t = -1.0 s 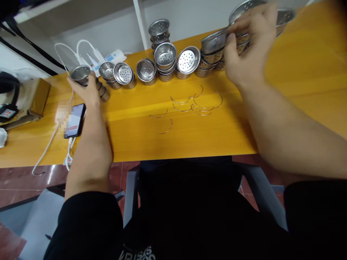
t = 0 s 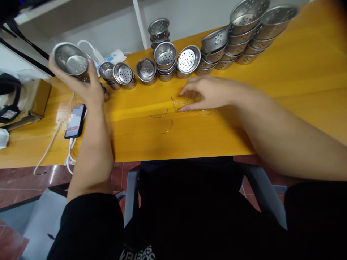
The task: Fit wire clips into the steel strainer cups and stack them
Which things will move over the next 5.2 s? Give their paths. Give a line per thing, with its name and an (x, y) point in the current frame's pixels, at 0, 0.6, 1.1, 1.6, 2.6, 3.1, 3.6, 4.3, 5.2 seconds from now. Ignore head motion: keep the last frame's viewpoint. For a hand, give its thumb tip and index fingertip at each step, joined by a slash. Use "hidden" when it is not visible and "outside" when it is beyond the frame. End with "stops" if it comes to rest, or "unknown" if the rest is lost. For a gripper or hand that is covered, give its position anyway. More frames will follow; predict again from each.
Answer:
steel strainer cup: hidden (148, 81) (148, 84) (148, 87) (173, 82) (174, 86) (170, 89) (170, 88) (167, 87)
curved wire clip: (192, 96) (185, 100) (183, 86) (184, 77) (187, 67) (179, 77) (175, 87) (174, 91) (170, 89)
right hand: (182, 108)/(182, 99) (192, 115)/(195, 111) (184, 95)/(184, 90) (178, 82)/(183, 83) (181, 73)/(185, 72) (171, 81)/(179, 83) (171, 86)/(175, 88) (172, 98)/(180, 91) (174, 99)/(171, 92)

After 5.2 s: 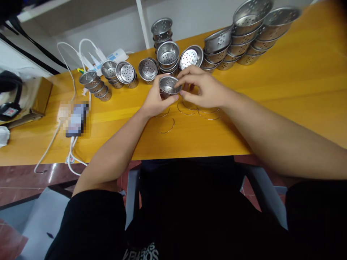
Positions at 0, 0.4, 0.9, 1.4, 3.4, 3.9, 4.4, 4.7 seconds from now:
steel strainer cup: (169, 87) (167, 87) (154, 84) (153, 83) stops
steel strainer cup: (148, 69) (148, 69) (142, 64) stops
left hand: (174, 98)/(170, 76) (175, 99)/(168, 79) (161, 94)/(152, 77) (157, 94)/(148, 75) (102, 78)/(84, 75) (124, 80)/(102, 79) (98, 78)/(86, 73) (99, 74)/(80, 72)

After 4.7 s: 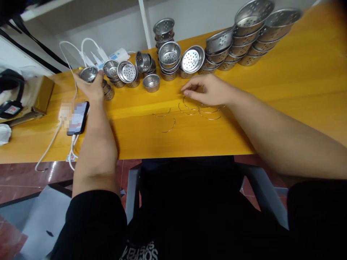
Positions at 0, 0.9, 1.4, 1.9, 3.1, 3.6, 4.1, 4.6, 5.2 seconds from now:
steel strainer cup: (89, 74) (144, 72) (156, 84) (156, 83) (153, 79) (151, 79) (155, 77) (155, 80) (159, 81)
curved wire clip: (185, 103) (185, 103) (183, 101) (180, 103) (189, 83) (187, 79) stops
left hand: (101, 73)/(81, 71) (156, 86)/(135, 57) (164, 96)/(155, 71) (166, 96)/(155, 71) (163, 94)/(153, 69) (163, 95)/(152, 69) (160, 95)/(154, 65) (166, 94)/(155, 70) (169, 97)/(159, 72)
right hand: (181, 95)/(179, 94) (195, 114)/(195, 97) (193, 107)/(191, 108) (183, 113)/(186, 107) (183, 90)/(188, 88) (184, 82)/(188, 85) stops

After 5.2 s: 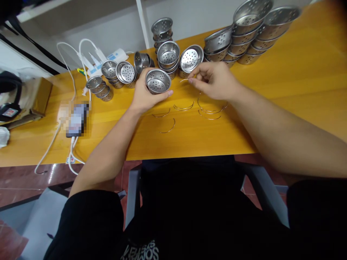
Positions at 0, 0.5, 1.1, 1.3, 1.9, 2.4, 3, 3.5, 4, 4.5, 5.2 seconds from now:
steel strainer cup: (158, 82) (160, 80) (158, 81) (166, 86) (173, 90) (173, 90) (171, 90) (170, 88) (170, 90) (169, 87) (168, 86)
curved wire clip: (186, 79) (186, 79) (186, 78) (184, 75) (181, 81) (180, 82) (176, 87) (176, 90) (174, 92) (178, 82) (170, 88)
left hand: (169, 98)/(158, 72) (169, 95)/(162, 69) (168, 98)/(158, 72) (173, 101)/(166, 79) (181, 103)/(174, 80) (181, 105)/(174, 81) (181, 99)/(175, 84) (178, 98)/(175, 83) (180, 104)/(174, 82) (179, 100)/(171, 78) (175, 102)/(170, 76)
right hand: (181, 82)/(187, 83) (180, 84)/(188, 84) (181, 83)/(188, 83) (177, 77)/(187, 81) (171, 83)/(179, 85) (169, 84)/(178, 85) (170, 87)/(176, 87) (178, 95)/(182, 89) (173, 96)/(180, 90) (176, 84)/(178, 81) (172, 104)/(168, 95)

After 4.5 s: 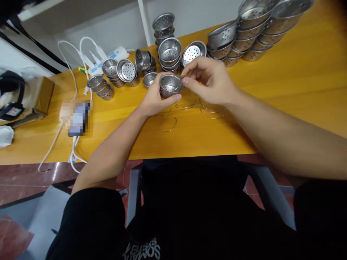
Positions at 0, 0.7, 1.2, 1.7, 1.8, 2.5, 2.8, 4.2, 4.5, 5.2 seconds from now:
steel strainer cup: (171, 85) (169, 84) (139, 65) (148, 72) stops
steel strainer cup: (163, 22) (163, 22) (163, 22) (163, 22) (163, 22) (163, 22) (163, 22) (172, 24) (172, 24) outside
curved wire clip: (179, 80) (171, 86) hidden hidden hidden hidden hidden hidden hidden hidden
left hand: (180, 98)/(173, 76) (177, 100)/(172, 74) (148, 73)/(134, 56) unknown
right hand: (178, 83)/(180, 79) (173, 103)/(169, 93) (186, 76)/(187, 66) (185, 78)/(185, 75) (184, 78)/(184, 76) (180, 83)/(181, 76) (183, 77)/(182, 72) (169, 41)/(180, 34) (170, 44)/(179, 33) (159, 13)/(169, 10)

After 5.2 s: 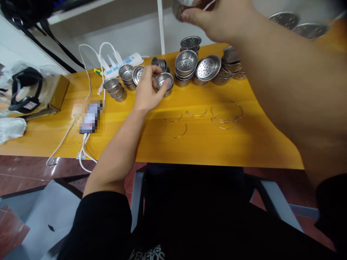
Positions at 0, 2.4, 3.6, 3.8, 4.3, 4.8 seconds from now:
steel strainer cup: (184, 7) (177, 86) (179, 91) (179, 90) (178, 88) (176, 86)
curved wire clip: (223, 121) hidden (209, 110) (208, 109) (207, 108) (213, 101)
left hand: (171, 78)/(162, 72) (181, 100)/(177, 76) (182, 106)/(180, 82) (182, 105)/(180, 82) (183, 102)/(177, 80) (180, 100)/(174, 74)

